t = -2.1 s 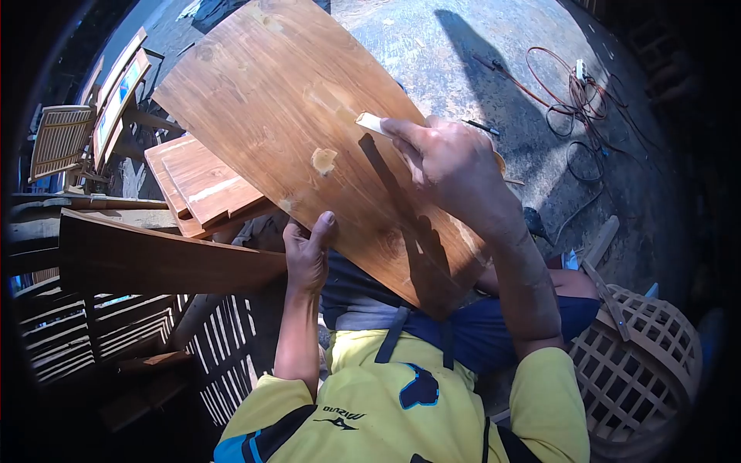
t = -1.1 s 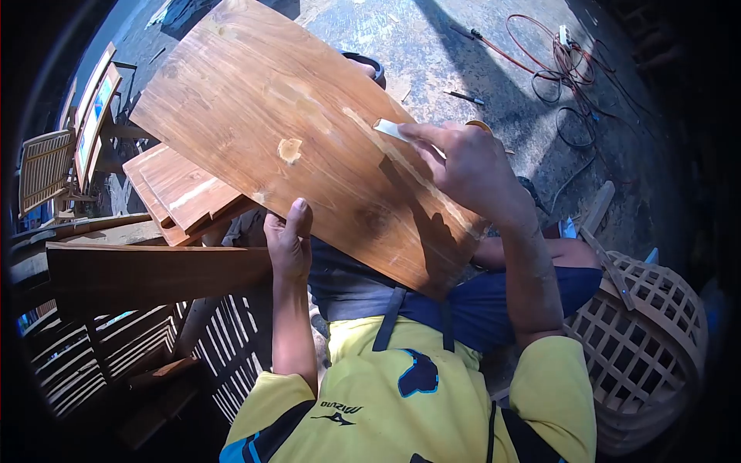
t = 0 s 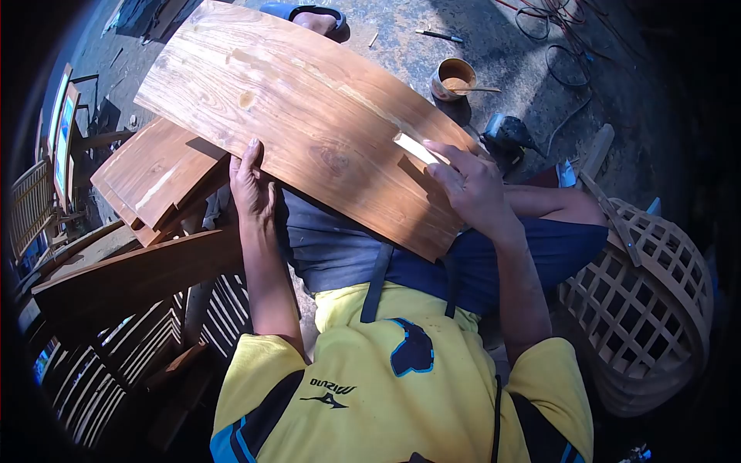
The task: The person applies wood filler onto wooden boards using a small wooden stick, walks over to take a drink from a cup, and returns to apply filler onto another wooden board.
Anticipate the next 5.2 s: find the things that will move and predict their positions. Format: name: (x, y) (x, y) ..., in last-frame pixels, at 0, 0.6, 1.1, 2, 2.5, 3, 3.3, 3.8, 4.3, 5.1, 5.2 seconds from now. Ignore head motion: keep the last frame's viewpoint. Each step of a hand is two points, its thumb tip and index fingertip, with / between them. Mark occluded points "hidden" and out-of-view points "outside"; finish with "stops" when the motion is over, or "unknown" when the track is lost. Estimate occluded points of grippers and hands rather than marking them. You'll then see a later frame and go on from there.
brown wooden board: (310, 118) (367, 121) (338, 90) (252, 159) (268, 153) (189, 120) (190, 148) (247, 165) (295, 140) (320, 117) (322, 117)
small flat wooden stick: (438, 162) (570, 165) (557, 225) (317, 115) (389, 109) (487, 128) (423, 164) (403, 97) (409, 77) (482, 78) (480, 80)
left hand: (252, 142)/(249, 130) (244, 131)/(257, 114) (240, 63)/(273, 42) (262, 78)/(279, 76) (272, 69)/(281, 66) (173, 27)/(179, 23) (157, 62)/(163, 52) (142, 182)/(144, 128) (234, 263)/(240, 240) (255, 242)/(266, 230) (252, 245)/(268, 235)
right hand: (436, 165)/(433, 145) (552, 141)/(539, 144) (514, 223)/(519, 186) (308, 121)/(308, 90) (365, 116)/(378, 121) (467, 111)/(464, 130) (407, 136)/(397, 163) (389, 73)/(388, 79) (394, 51)/(397, 60) (466, 67)/(468, 69) (466, 71)/(468, 70)

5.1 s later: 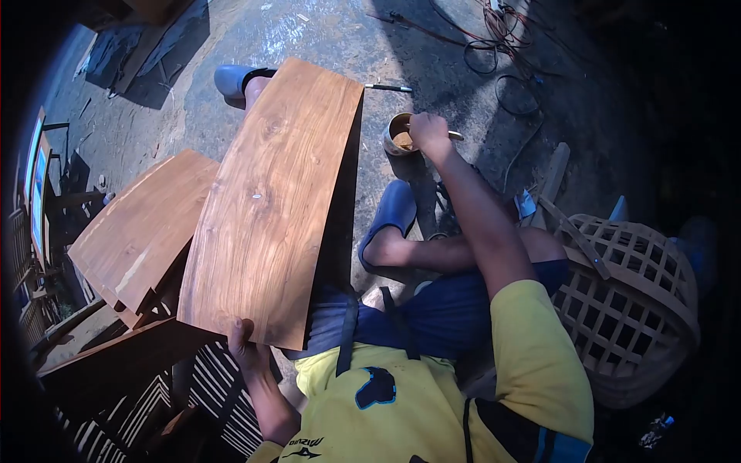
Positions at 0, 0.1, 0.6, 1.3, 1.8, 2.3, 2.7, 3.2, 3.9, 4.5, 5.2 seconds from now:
brown wooden board: (276, 194) (277, 196) (270, 207) (255, 222) (255, 221) (256, 221) (256, 220) (256, 218) (256, 221) (254, 226) (253, 231)
small flat wooden stick: (431, 131) (429, 133) (434, 136) (286, 200) (278, 192) (286, 185) (300, 185) (293, 192) (288, 207) (294, 206) (316, 284)
left hand: (231, 322)/(240, 309) (229, 326)/(241, 313) (208, 316)/(220, 290) (213, 306)/(223, 282) unknown
right hand: (414, 122)/(417, 123) (414, 126)/(416, 124) (438, 138)/(429, 136) (288, 208)/(278, 195) (280, 196)/(270, 188) (288, 187)/(278, 180) (299, 191)/(291, 182) (290, 196)/(283, 191) (286, 212)/(279, 205) (290, 211)/(283, 206) (321, 291)/(301, 277)

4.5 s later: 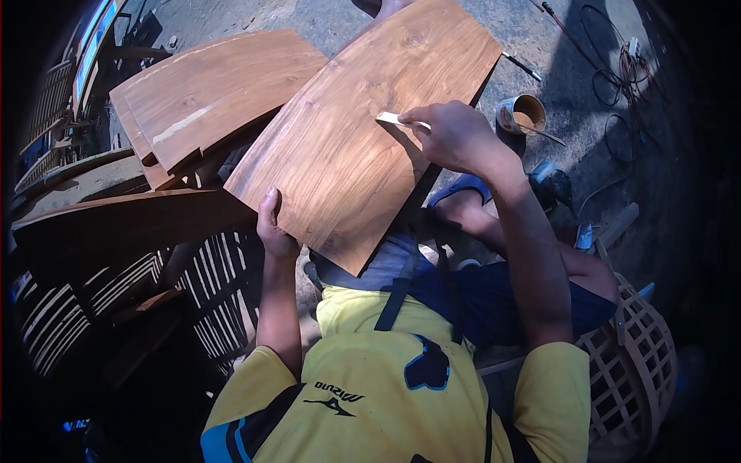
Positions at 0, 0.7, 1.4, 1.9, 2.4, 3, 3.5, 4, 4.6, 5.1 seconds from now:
small flat wooden stick: (421, 125) (410, 216) (412, 204) (413, 209) (415, 209) (433, 215) (431, 205) (423, 203) (427, 202) (421, 197)
left hand: (266, 191)/(286, 169) (252, 186)/(275, 158) (252, 180)/(274, 152) (253, 179)/(274, 152) unknown
right hand: (416, 127)/(407, 119) (410, 225)/(398, 201) (412, 210)/(403, 192) (410, 217)/(401, 196) (416, 217)/(404, 191) (429, 218)/(420, 201) (428, 212)/(417, 189) (418, 208)/(411, 191) (426, 212)/(416, 185) (417, 200)/(413, 188)

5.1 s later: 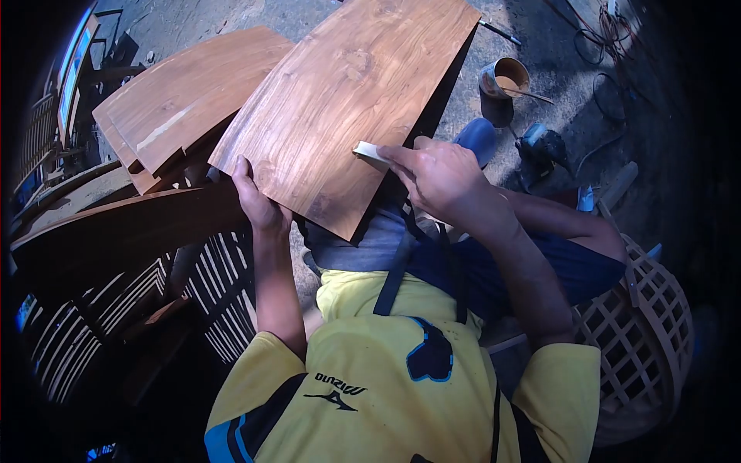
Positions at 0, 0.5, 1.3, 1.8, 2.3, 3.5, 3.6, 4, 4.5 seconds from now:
brown wooden board: hidden (342, 102) (328, 103) (342, 88) (355, 82) (356, 77) (356, 76) (365, 64) (394, 2)
small flat wooden stick: (403, 162) (419, 194) (315, 190) (326, 155) (448, 46) (435, 29) (447, 28) (460, 77) (510, 13)
right hand: (399, 165)/(394, 154) (420, 205)/(412, 179) (313, 197)/(293, 177) (322, 157)/(312, 138) (447, 40)/(440, 32) (431, 26)/(422, 23) (444, 25)/(436, 21) (445, 53)/(442, 66) outside

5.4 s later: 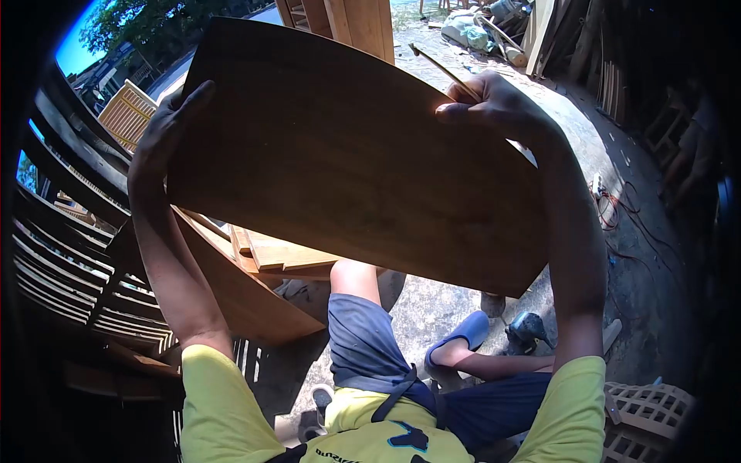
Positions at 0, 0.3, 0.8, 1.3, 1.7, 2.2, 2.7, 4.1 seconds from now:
brown wooden board: (359, 156) (404, 199) (400, 252) (404, 270) (407, 274) (393, 283) stops
small flat wooden stick: (469, 90) (480, 67) (530, 276) (516, 284) (516, 283) (451, 286) (379, 321) (396, 305)
left hand: (213, 88)/(218, 96) (307, 212)/(322, 202) (330, 296)/(338, 288) (331, 318)/(337, 315) (328, 314)/(337, 315) (314, 303)/(335, 296) stops
right hand: (439, 113)/(460, 122) (459, 87)/(469, 67) (528, 274)/(528, 272) (510, 276)/(511, 277) (513, 281)/(510, 276) (451, 290)/(446, 282) (374, 323)/(363, 309) (387, 307)/(382, 297)

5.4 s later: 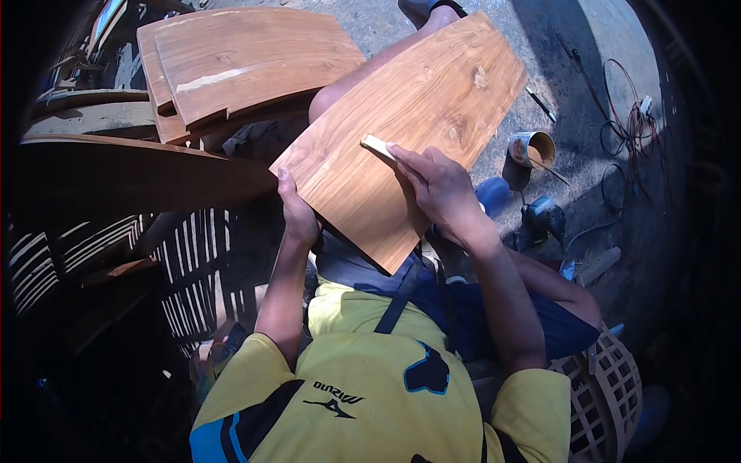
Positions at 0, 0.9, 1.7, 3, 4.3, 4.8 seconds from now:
small flat wooden stick: (415, 169) (433, 165) (437, 138) (438, 142) (453, 125) (469, 94)
right hand: (405, 168)/(397, 148) (416, 158)/(406, 141) (406, 146)/(397, 137) (429, 140)/(423, 125) (439, 123)/(436, 111) (444, 106)/(429, 100)

